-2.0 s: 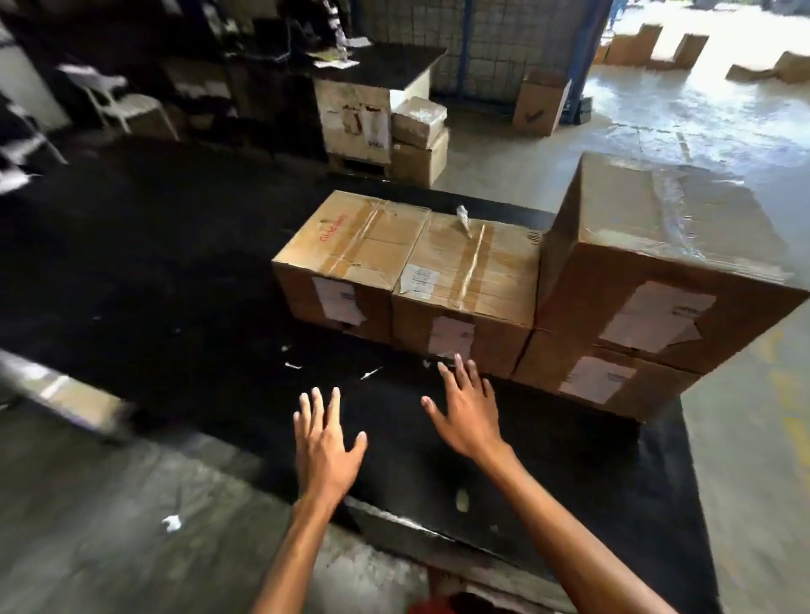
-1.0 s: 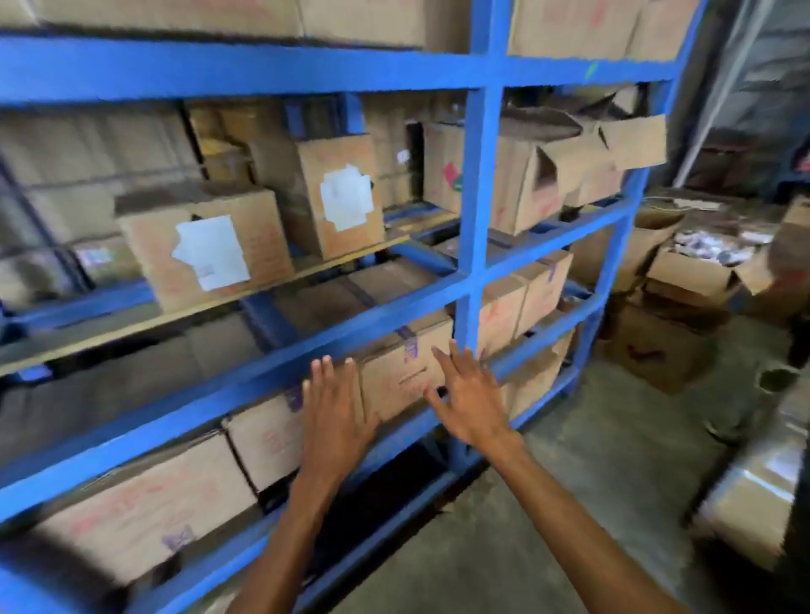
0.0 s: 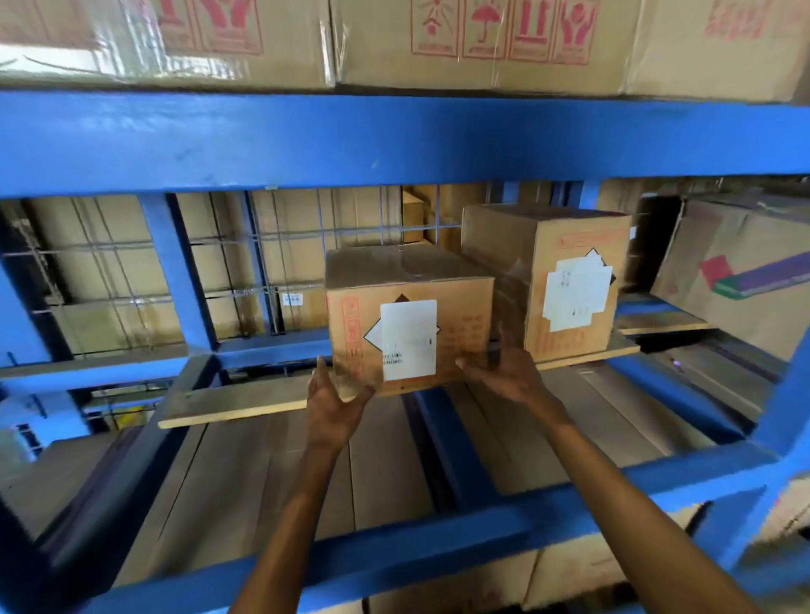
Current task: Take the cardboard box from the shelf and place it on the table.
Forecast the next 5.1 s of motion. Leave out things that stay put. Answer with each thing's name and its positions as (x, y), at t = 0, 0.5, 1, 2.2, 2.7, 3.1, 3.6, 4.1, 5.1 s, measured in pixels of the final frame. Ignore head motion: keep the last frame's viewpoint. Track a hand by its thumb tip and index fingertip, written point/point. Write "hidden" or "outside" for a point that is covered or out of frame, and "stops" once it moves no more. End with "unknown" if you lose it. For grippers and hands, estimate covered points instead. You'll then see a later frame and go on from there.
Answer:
cardboard box with white label: (409, 317) (408, 316) (418, 339) (388, 354) (421, 344) (442, 356) (435, 348) (501, 490) hidden
left hand: (373, 384)/(319, 358) (377, 352)/(342, 329) (378, 381)/(338, 353) (351, 418)/(321, 396) (403, 353)/(324, 300) (424, 431)/(387, 379) (391, 459)/(372, 431) (438, 540)/(336, 437) unknown
right hand: (457, 364)/(483, 331) (446, 332)/(457, 326) (459, 361)/(474, 340) (411, 365)/(422, 275) (459, 342)/(471, 310) (470, 348)/(527, 220) (461, 355)/(444, 240) (615, 530)/(629, 426) unknown

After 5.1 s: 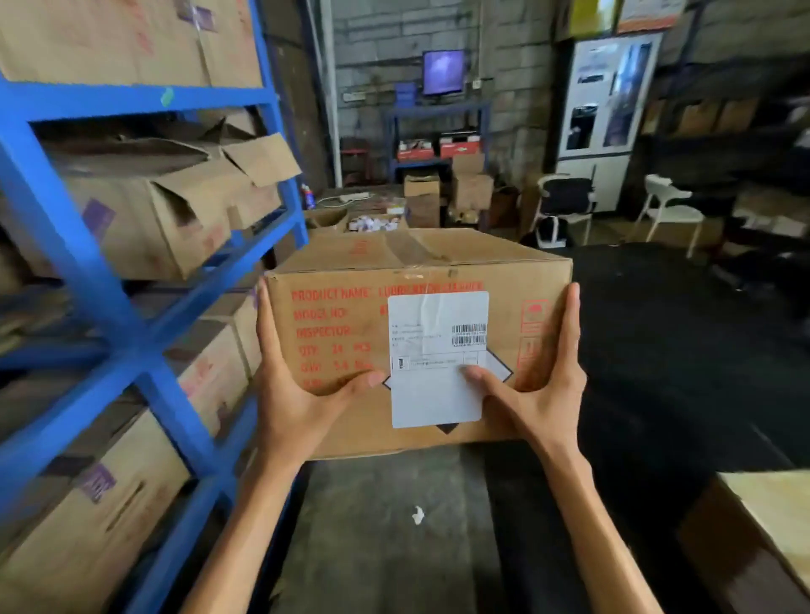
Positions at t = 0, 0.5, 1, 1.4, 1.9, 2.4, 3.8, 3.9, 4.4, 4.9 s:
cardboard box with white label: (420, 342) (707, 452) outside outside outside outside hidden hidden hidden hidden
left hand: (384, 376)/(271, 280) (621, 441)/(555, 274) outside outside outside outside (381, 463)/(369, 406) (318, 450)/(301, 392) outside outside
right hand: (469, 369)/(571, 286) (805, 546)/outside unknown

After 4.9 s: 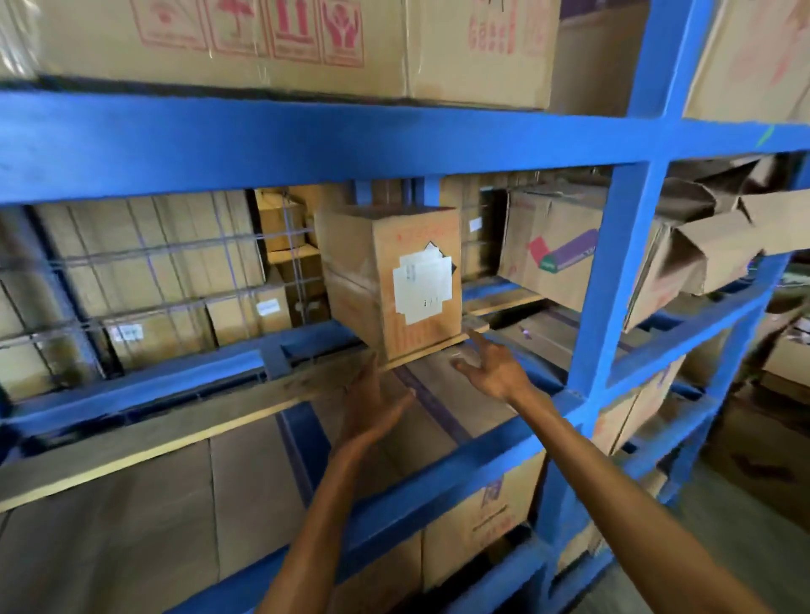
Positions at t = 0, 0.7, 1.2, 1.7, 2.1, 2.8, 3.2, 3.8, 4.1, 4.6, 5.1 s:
cardboard box with layered white labels: (395, 281) (400, 278) (409, 288) (391, 319) (374, 319) (365, 322) (469, 466) hidden hidden hidden hidden
left hand: (412, 392)/(384, 356) (409, 296)/(369, 283) (408, 310)/(374, 293) (389, 355)/(350, 343) (380, 372)/(364, 384) (371, 380)/(320, 379) (406, 452)/(294, 395) unknown
right hand: (452, 362)/(466, 332) (427, 280)/(436, 278) (434, 296)/(453, 292) (420, 337)/(447, 311) (401, 338)/(385, 232) (417, 300)/(420, 211) (570, 425)/(608, 347) unknown

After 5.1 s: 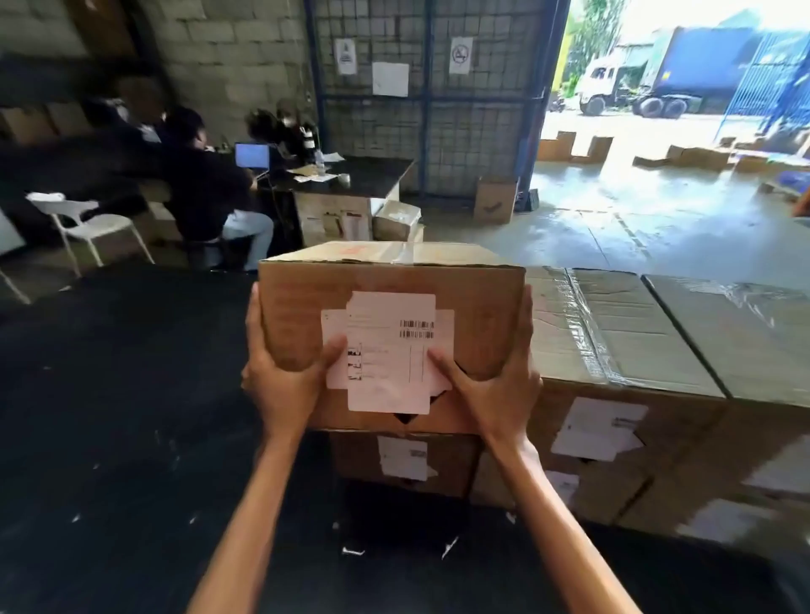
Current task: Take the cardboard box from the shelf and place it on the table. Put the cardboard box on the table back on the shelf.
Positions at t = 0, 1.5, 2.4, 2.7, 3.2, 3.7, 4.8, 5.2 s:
cardboard box with layered white labels: (392, 339) (409, 333) (402, 332) stops
cardboard box with torn white label: (753, 373) (753, 373) (753, 373) (753, 373) (753, 373) (792, 385) outside outside
left hand: (347, 339)/(256, 286) (371, 381)/(331, 353) (387, 371)/(343, 329) (600, 398)/(576, 341) outside/(766, 357) outside/(809, 367) outside outside
right hand: (427, 350)/(528, 286) (470, 398)/(507, 353) (481, 389)/(505, 343) (652, 397)/(681, 349) outside outside outside outside

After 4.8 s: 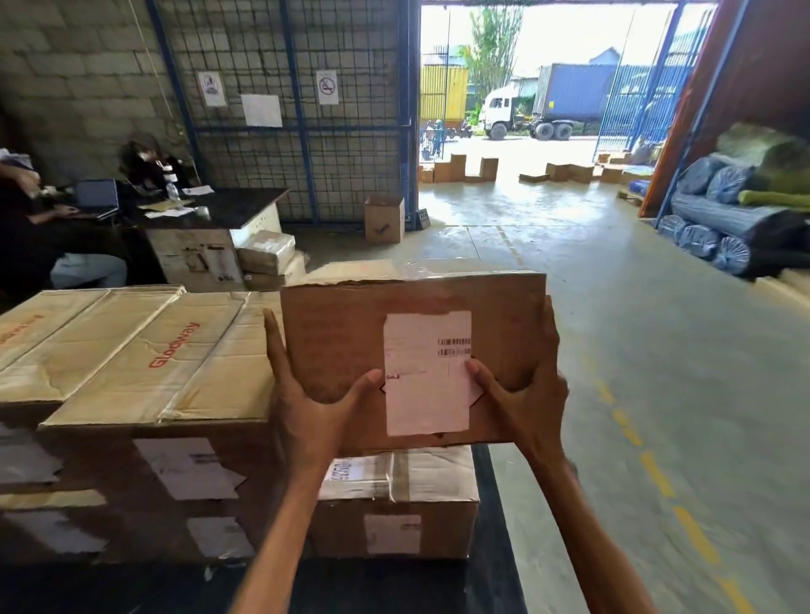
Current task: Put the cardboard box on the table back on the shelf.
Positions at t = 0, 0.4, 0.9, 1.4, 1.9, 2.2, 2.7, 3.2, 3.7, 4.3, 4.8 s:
cardboard box with torn white label: (415, 358) (354, 288) outside hidden hidden hidden hidden hidden hidden hidden hidden
left hand: (384, 375)/(270, 316) (303, 313)/(120, 222) unknown
right hand: (474, 360)/(548, 299) (424, 293)/(535, 203) outside unknown

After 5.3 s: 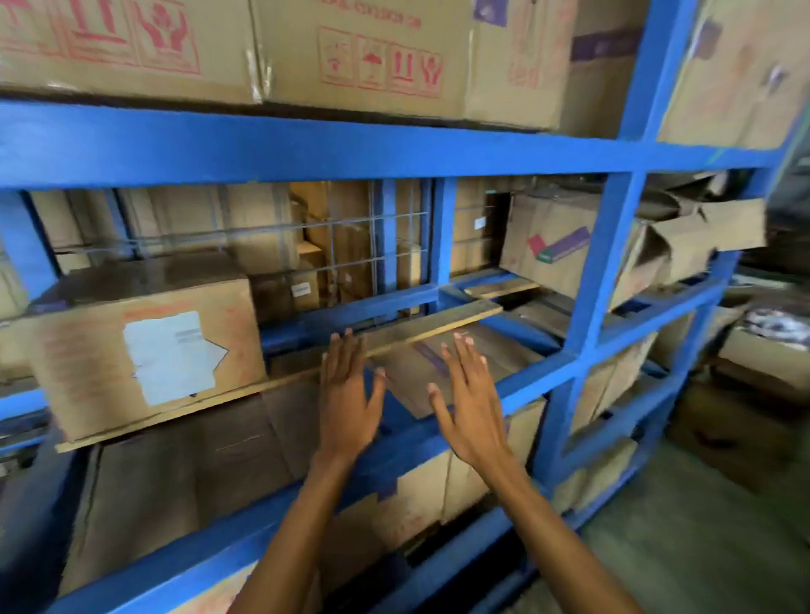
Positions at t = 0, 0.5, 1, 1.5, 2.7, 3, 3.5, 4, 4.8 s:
left hand: (378, 371)/(361, 338) outside unknown
right hand: (433, 385)/(445, 348) outside unknown

